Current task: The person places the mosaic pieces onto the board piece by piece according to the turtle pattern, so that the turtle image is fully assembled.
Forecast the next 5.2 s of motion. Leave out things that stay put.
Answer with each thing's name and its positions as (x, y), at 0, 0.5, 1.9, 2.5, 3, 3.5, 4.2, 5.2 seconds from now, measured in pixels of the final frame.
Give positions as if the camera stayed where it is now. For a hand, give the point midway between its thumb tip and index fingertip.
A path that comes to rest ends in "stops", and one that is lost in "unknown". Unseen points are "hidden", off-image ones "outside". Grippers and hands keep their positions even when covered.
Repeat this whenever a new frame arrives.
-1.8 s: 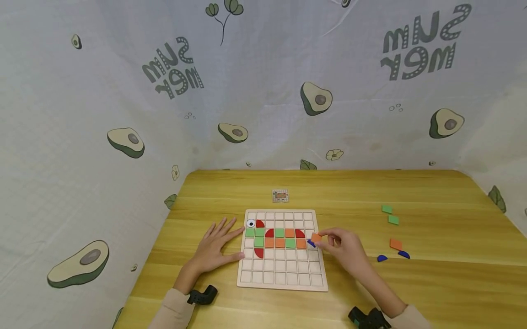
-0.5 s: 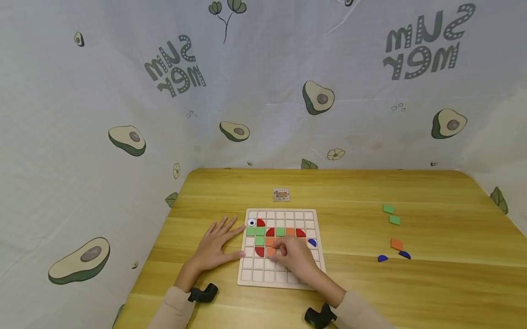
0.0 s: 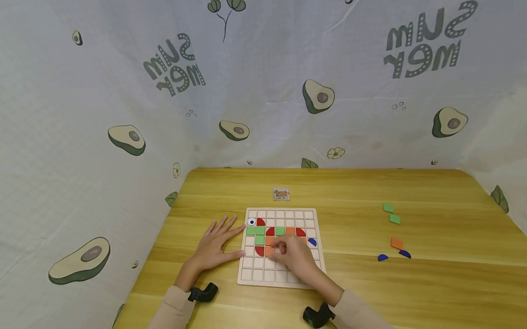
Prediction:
green square tile: (394, 218) (394, 218) (394, 218) (394, 218) (394, 218) (394, 218) (394, 218) (360, 216)
right hand: (280, 253) (297, 243) (401, 211) (410, 215) (409, 221) (407, 221) (408, 221) (374, 221)

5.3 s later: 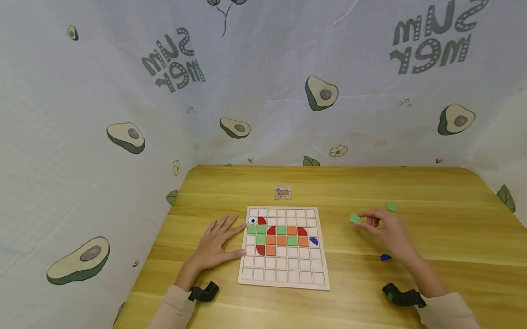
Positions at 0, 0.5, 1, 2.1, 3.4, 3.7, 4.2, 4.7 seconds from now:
green square tile: (356, 218) (316, 233) (292, 246) (282, 251) stops
right hand: (368, 223) (329, 236) (303, 250) (292, 255) (315, 232) (335, 220) (366, 205) (391, 200)

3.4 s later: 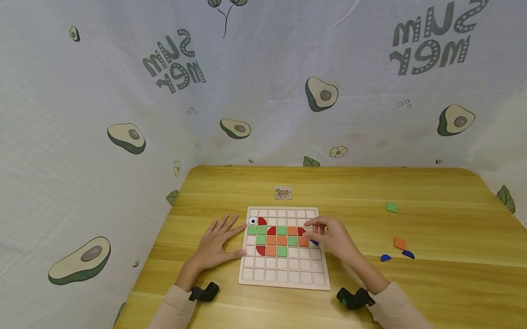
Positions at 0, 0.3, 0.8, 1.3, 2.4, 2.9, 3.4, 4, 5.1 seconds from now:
right hand: (315, 233) (335, 221) (366, 206) (391, 201) (409, 205) (413, 209) (414, 214) (412, 233) (411, 245)

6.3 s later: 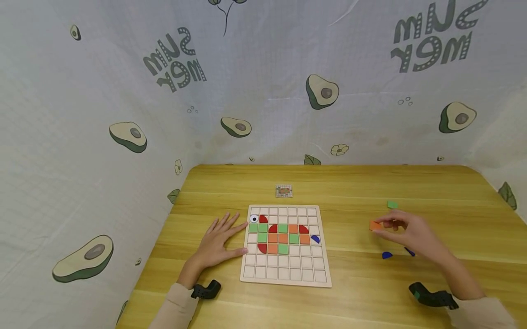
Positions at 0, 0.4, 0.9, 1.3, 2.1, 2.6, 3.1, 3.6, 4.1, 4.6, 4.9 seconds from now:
orange square tile: (375, 226) (335, 233) (306, 242) (297, 248) stops
right hand: (387, 230) (344, 238) (315, 248) (306, 252) (302, 253) (312, 243) (347, 219) (387, 201) (403, 199) (405, 203) (405, 206)

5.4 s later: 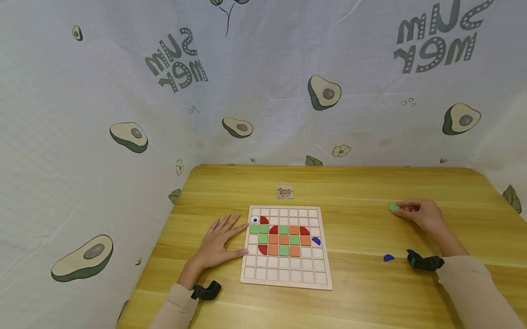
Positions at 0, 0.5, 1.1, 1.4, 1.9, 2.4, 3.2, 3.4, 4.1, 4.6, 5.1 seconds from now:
green square tile: (394, 207) (394, 207) (373, 205) (347, 218) (319, 242) (310, 251) stops
right hand: (407, 208) (408, 207) (386, 208) (361, 222) (331, 246) (320, 253) (316, 256) (317, 256) (337, 247) (379, 245) (403, 254)

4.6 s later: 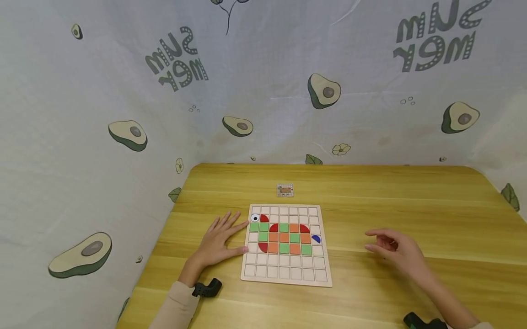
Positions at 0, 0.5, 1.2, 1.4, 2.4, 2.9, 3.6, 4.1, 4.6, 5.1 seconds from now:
blue semicircle tile: (387, 255) (387, 255) (388, 255) (388, 256) (379, 251) (341, 250) (299, 249) (279, 257) (274, 261) (273, 261)
right hand: (379, 243) (402, 252) (400, 258) (401, 260) (392, 256) (354, 255) (310, 255) (288, 262) (283, 266) (282, 267)

